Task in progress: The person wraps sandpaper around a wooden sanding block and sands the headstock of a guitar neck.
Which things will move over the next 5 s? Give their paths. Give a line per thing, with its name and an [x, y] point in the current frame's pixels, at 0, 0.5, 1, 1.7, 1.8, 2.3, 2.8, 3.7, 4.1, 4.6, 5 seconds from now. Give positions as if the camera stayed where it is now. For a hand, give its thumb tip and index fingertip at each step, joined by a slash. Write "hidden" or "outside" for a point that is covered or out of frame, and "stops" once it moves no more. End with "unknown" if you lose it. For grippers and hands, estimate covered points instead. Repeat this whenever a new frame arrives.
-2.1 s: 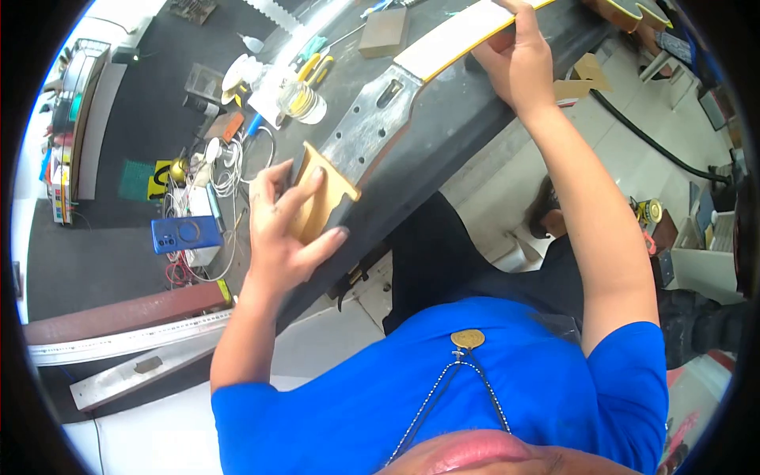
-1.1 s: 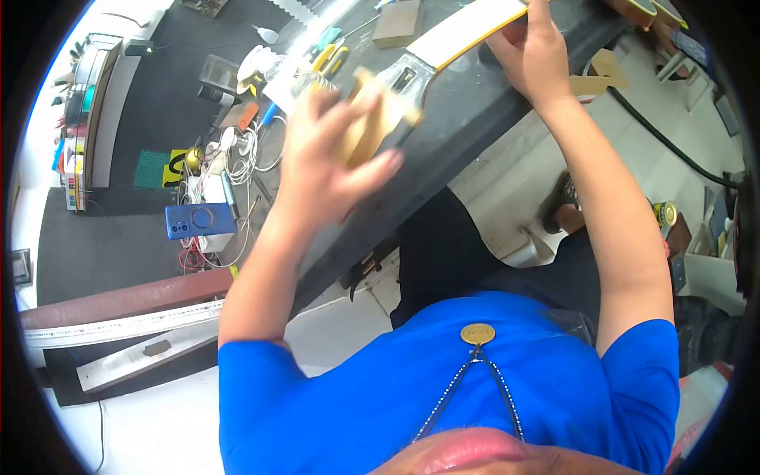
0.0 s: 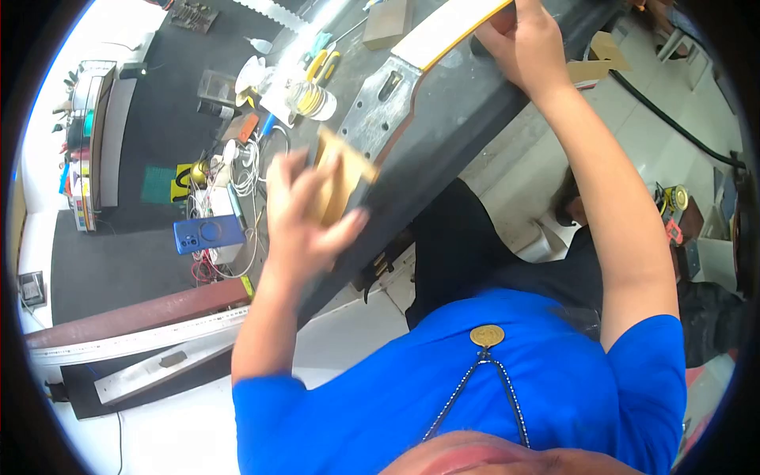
wooden sanding block: [338, 184] [332, 200] [335, 189] [373, 122] [335, 191] [331, 197] [329, 201] [332, 208] [373, 117] stops
dark gray sandpaper sheet: [356, 199] [351, 214] [354, 207] [394, 134] [355, 207] [350, 210] [347, 215] [352, 223] [396, 131] [399, 140] [397, 133]
left hand: [361, 215]/[335, 160] [358, 237]/[333, 175] [360, 225]/[339, 167] [388, 165]/[370, 97] [358, 224]/[340, 167] [355, 228]/[334, 173] [349, 233]/[329, 177] [360, 241]/[337, 181] [410, 171]/[372, 89] [400, 177]/[370, 96] [405, 171]/[375, 92]

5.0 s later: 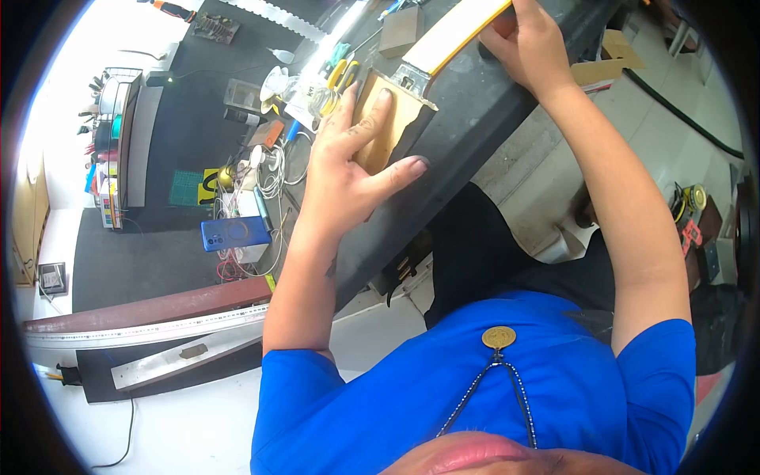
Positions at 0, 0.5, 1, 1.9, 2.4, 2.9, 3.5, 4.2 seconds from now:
wooden sanding block: [387, 123] [391, 114] [399, 99] [389, 116] [377, 138] [365, 178] [353, 197] [364, 163]
dark gray sandpaper sheet: [411, 134] [416, 119] [427, 105] [415, 124] [403, 147] [384, 189] [374, 206] [389, 173]
left hand: [419, 169]/[390, 97] [421, 136]/[388, 89] [433, 132]/[399, 75] [418, 151]/[392, 95] [406, 175]/[379, 120] [391, 210]/[364, 156] [382, 229]/[354, 178] [392, 196]/[362, 143]
right hand: [480, 20]/outside [479, 18]/outside [481, 20]/outside [481, 21]/outside [482, 22]/outside [481, 21]/outside [482, 26]/outside [475, 9]/[424, 34]

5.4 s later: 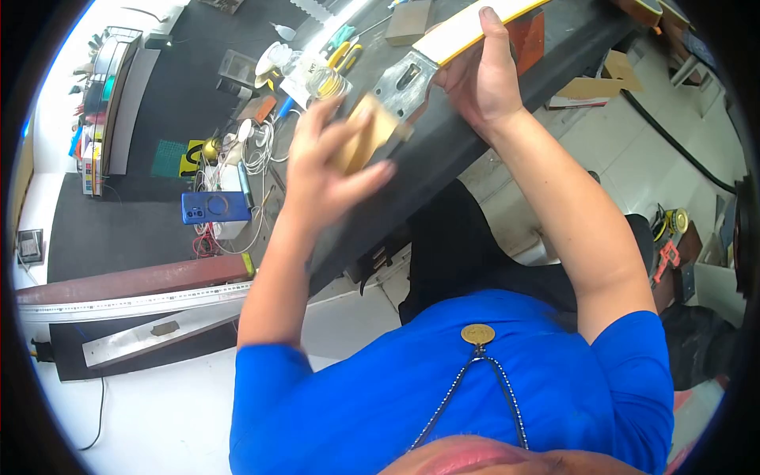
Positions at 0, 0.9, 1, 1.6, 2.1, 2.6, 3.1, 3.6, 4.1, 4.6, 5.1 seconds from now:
wooden sanding block: [365, 137] [337, 180] [372, 125] [399, 88] [399, 87] [404, 90] [398, 94] [403, 104] [403, 100] [395, 87] [383, 82]
dark gray sandpaper sheet: [387, 147] [353, 192] [392, 136] [424, 93] [423, 95] [429, 98] [423, 101] [429, 112] [431, 107] [422, 94] [409, 86]
left hand: [387, 173]/[369, 116] [365, 209]/[344, 156] [394, 156]/[374, 100] [421, 125]/[398, 65] [423, 123]/[397, 65] [426, 127]/[402, 68] [418, 134]/[395, 80] [431, 138]/[404, 80] [431, 129]/[403, 76] [418, 112]/[391, 63] [411, 105]/[385, 61]

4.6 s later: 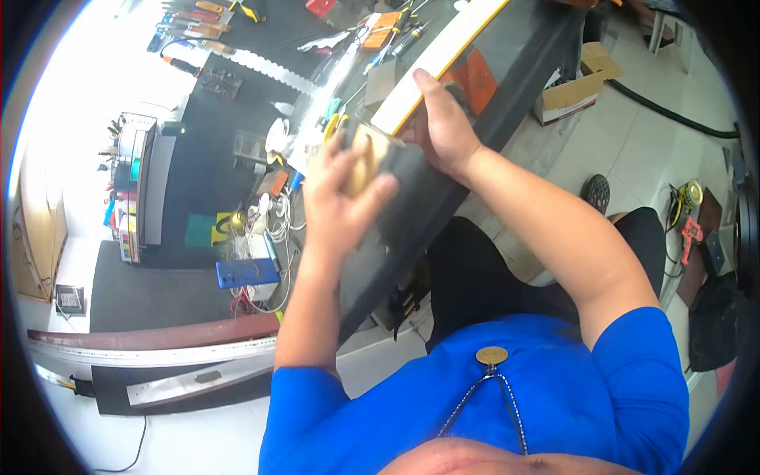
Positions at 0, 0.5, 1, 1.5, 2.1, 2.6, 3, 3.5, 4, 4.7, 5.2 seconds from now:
wooden sanding block: [367, 160] [358, 157] [294, 209] [294, 220] [281, 243] [236, 222] [272, 225] [269, 213] [276, 213] [280, 197] [270, 202]
dark gray sandpaper sheet: [391, 160] [380, 155] [282, 185] [281, 190] [269, 202] [285, 74] [304, 179] [257, 192] [271, 189] [269, 189] [259, 196]
left hand: [389, 177]/[361, 139] [383, 172]/[357, 137] [252, 192]/[271, 148] [231, 195]/[277, 148] [221, 227]/[264, 171] [242, 256]/[231, 182] [340, 278]/[248, 222] [335, 262]/[254, 196] [324, 257]/[260, 195] [329, 244]/[263, 208] [331, 252]/[257, 219]
right hand: [419, 73]/[387, 79] [415, 76]/[384, 82] [421, 71]/[385, 84] [378, 126]/[402, 146] [262, 184]/[275, 154] [305, 69]/[292, 100] [274, 202]/[276, 179] [263, 216]/[258, 191] [292, 249]/[284, 203] [284, 249]/[286, 164] [299, 278]/[275, 175]

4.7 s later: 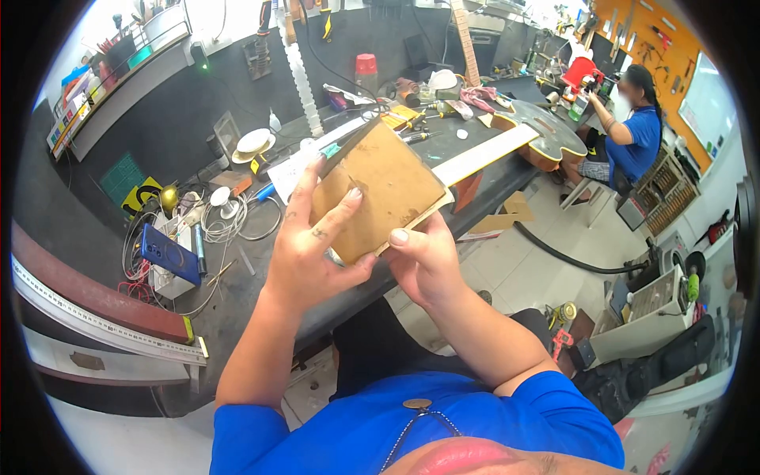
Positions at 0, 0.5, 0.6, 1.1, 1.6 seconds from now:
wooden sanding block: [378, 192] [376, 191] [382, 196] [402, 216] [399, 210]
dark gray sandpaper sheet: [370, 180] [368, 180] [373, 183] [384, 179] [411, 247]
left hand: [365, 254]/[366, 191] [362, 261]/[363, 196] [364, 267]/[366, 202] [382, 283]/[383, 212] [389, 287]/[378, 207]
right hand: [393, 231]/[386, 173] [414, 256]/[390, 174] [417, 255]/[403, 170] [423, 277]/[399, 153] [413, 264]/[397, 146]

